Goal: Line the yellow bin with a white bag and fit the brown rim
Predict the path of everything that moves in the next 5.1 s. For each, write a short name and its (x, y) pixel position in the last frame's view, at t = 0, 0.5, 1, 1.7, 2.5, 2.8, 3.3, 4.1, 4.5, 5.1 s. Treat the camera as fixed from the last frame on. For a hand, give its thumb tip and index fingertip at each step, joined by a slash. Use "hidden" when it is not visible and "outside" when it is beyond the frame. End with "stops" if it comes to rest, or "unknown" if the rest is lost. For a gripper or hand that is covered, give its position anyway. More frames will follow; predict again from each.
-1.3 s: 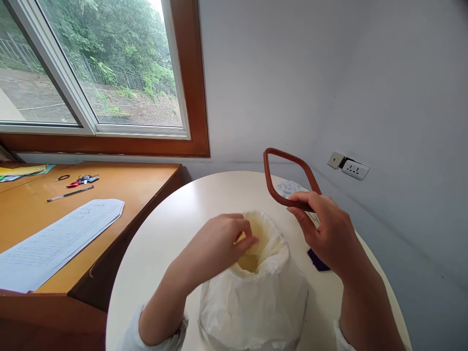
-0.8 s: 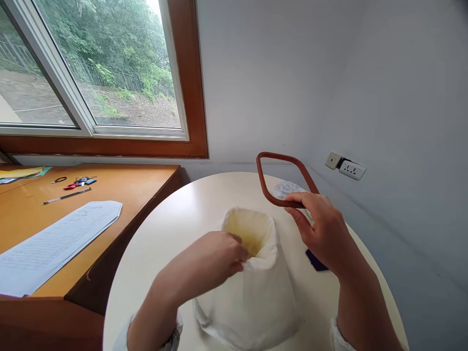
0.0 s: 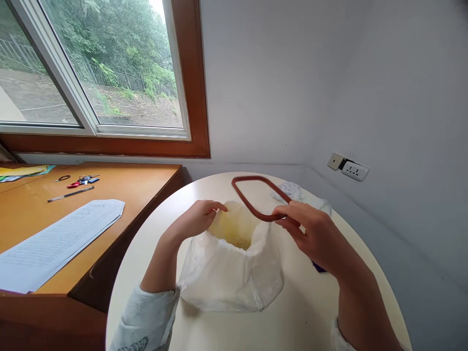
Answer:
yellow bin lined with white bag: (233, 253) (232, 254) (232, 254) (233, 255) (232, 255) (232, 256) (232, 256) (234, 263) (236, 265) (238, 266)
brown plastic rim: (262, 198) (239, 211) (236, 222) (237, 225) (236, 225) (236, 227) (236, 226) (241, 233) (243, 234) (245, 235)
left hand: (216, 210)/(228, 212) (213, 193)/(217, 187) (218, 198)/(218, 188) (222, 206)/(229, 201) (220, 206)/(227, 199) (221, 207)/(227, 201) (221, 209)/(223, 203) (221, 218)/(231, 206) (225, 212)/(230, 212) (227, 215)/(232, 213)
right hand: (283, 220)/(274, 218) (267, 233)/(258, 235) (270, 235)/(260, 241) (271, 243)/(258, 243) (262, 238)/(260, 212) (263, 231)/(257, 218) (263, 233)/(258, 217) (267, 222)/(256, 219) (271, 217)/(259, 216) (274, 219)/(264, 220)

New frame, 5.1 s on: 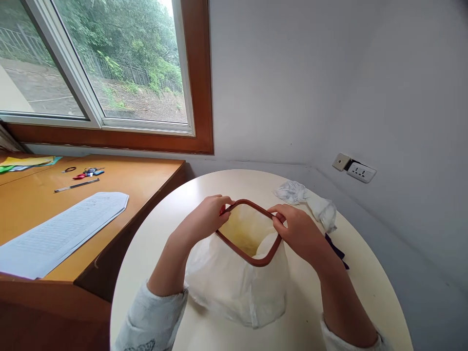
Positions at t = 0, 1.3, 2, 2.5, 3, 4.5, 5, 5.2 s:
yellow bin lined with white bag: (241, 262) (243, 263) (242, 261) (245, 253) (273, 241) (324, 232) stops
brown plastic rim: (249, 232) (252, 238) (255, 227) (250, 221) (270, 211) (336, 206) stops
purple cloth strip: (336, 252) (336, 252) (336, 252) (335, 254) (334, 255) (274, 300) (244, 274) (246, 274)
left hand: (231, 211)/(236, 210) (235, 210)/(221, 218) (241, 208)/(244, 194) (224, 258)/(209, 206) (273, 253)/(262, 222) (273, 309)/(277, 279) (232, 269)/(232, 270) (230, 260)/(229, 267)
right hand: (279, 217)/(268, 218) (273, 214)/(268, 201) (279, 217)/(273, 222) (320, 236)/(310, 237) (339, 270)/(329, 259) (279, 256)/(277, 265) (276, 257)/(277, 264) (278, 260)/(277, 266)

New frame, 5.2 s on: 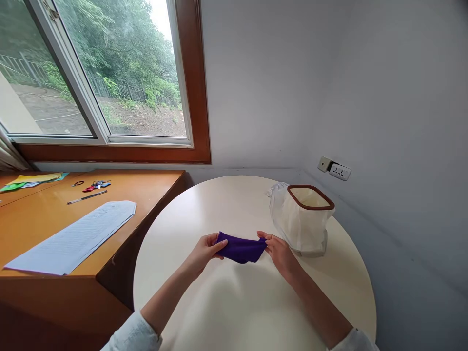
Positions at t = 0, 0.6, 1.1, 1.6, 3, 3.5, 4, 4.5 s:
purple cloth strip: (241, 249) (228, 258) (234, 262) (241, 257) (242, 256) (243, 255) (242, 246) (236, 246)
left hand: (229, 240)/(228, 247) (237, 234)/(243, 233) (240, 236)/(243, 232) (235, 236)/(238, 234) (245, 243)/(242, 249) (248, 245)/(242, 248) (218, 226)/(213, 229) (199, 242)/(196, 245)
right hand: (266, 241)/(266, 245) (241, 250)/(244, 247) (245, 242)/(245, 250) (255, 235)/(252, 242) (245, 244)/(245, 246) (249, 240)/(254, 251) (271, 224)/(270, 230) (276, 240)/(276, 232)

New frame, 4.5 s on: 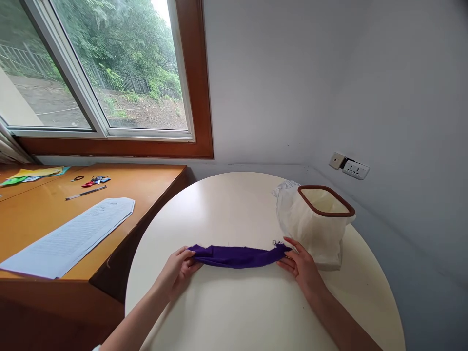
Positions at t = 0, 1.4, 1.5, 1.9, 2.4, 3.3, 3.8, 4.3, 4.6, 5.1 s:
purple cloth strip: (238, 256) (241, 258) (240, 257) (242, 263) (236, 261) (216, 256) stops
left hand: (198, 250)/(194, 252) (210, 271)/(216, 250) (210, 271)/(216, 250) (210, 259)/(216, 245) (288, 300)/(281, 280) (203, 248)/(201, 243) (195, 255)/(207, 244) (193, 256)/(203, 239) (191, 260)/(200, 241) (200, 261)/(210, 254)
right hand: (284, 249)/(285, 239) (271, 274)/(266, 251) (273, 275)/(269, 252) (282, 295)/(274, 268) (300, 284)/(289, 279) (279, 273)/(272, 265) (227, 247)/(225, 246) (230, 246)/(228, 247) (230, 247)/(225, 246) (240, 263)/(228, 266)

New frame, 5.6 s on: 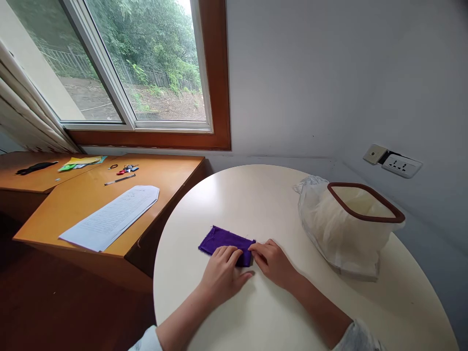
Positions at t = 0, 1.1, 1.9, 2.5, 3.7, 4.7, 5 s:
purple cloth strip: (227, 245) (232, 254) (228, 249) (341, 296) (370, 292) (389, 296) (389, 296)
left hand: (243, 266)/(242, 254) (225, 254)/(227, 264) (210, 242)/(205, 253) (213, 243)/(206, 256) (218, 248)/(209, 260) unknown
right hand: (256, 252)/(248, 254) (240, 241)/(239, 247) (225, 257)/(223, 236) (328, 310)/(332, 282) (345, 286)/(358, 274) unknown

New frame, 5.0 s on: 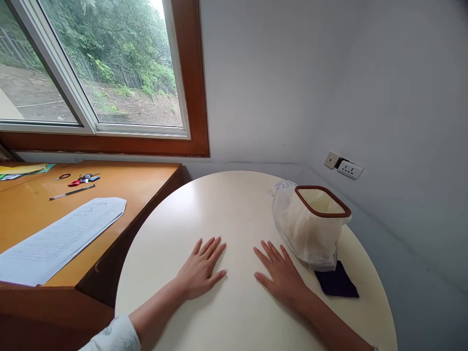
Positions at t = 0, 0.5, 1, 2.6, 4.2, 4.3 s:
yellow bin lined with white bag: (313, 227) (313, 227) (313, 227) (289, 235) (245, 250) (246, 249)
brown plastic rim: (322, 201) (322, 201) (322, 201) (295, 209) (294, 223) (292, 226)

